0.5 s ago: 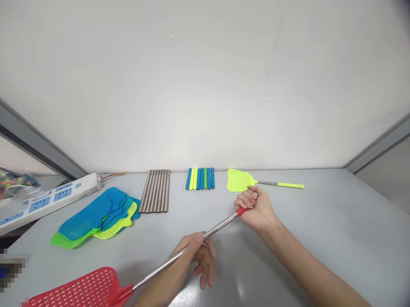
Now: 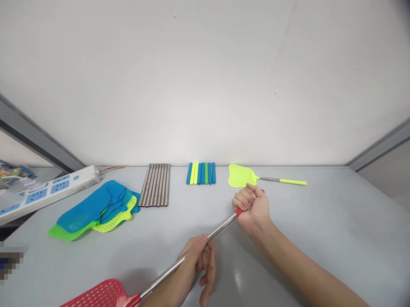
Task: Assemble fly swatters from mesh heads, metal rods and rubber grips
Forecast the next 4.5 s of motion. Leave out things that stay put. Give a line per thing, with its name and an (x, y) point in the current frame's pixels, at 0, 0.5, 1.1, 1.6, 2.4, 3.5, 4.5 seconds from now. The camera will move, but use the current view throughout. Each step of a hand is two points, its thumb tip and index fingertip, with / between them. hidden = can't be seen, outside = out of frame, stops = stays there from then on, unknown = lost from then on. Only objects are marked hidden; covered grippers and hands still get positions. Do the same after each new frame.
red fly swatter with telescopic metal rod: (163, 275) (166, 279) (178, 284) (194, 238) (187, 226) (186, 243) (189, 246)
left hand: (203, 233)/(214, 264) (206, 234)/(217, 269) (209, 237)/(225, 269) (204, 233)/(212, 254) (193, 224)/(208, 241) (197, 224)/(195, 251) (203, 225)/(199, 256)
right hand: (248, 185)/(256, 200) (242, 192)/(249, 207) (242, 191)/(250, 205) (264, 174)/(274, 185) (265, 175)/(273, 185) (257, 179)/(264, 194) (243, 195)/(248, 211)

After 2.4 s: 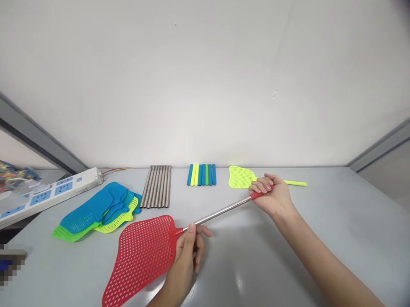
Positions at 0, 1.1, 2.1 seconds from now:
red fly swatter with telescopic metal rod: (188, 228) (186, 244) (190, 247)
left hand: (194, 225)/(208, 242) (197, 225)/(195, 252) (204, 227)/(200, 257)
right hand: (265, 176)/(273, 187) (257, 181)/(264, 195) (243, 196)/(248, 212)

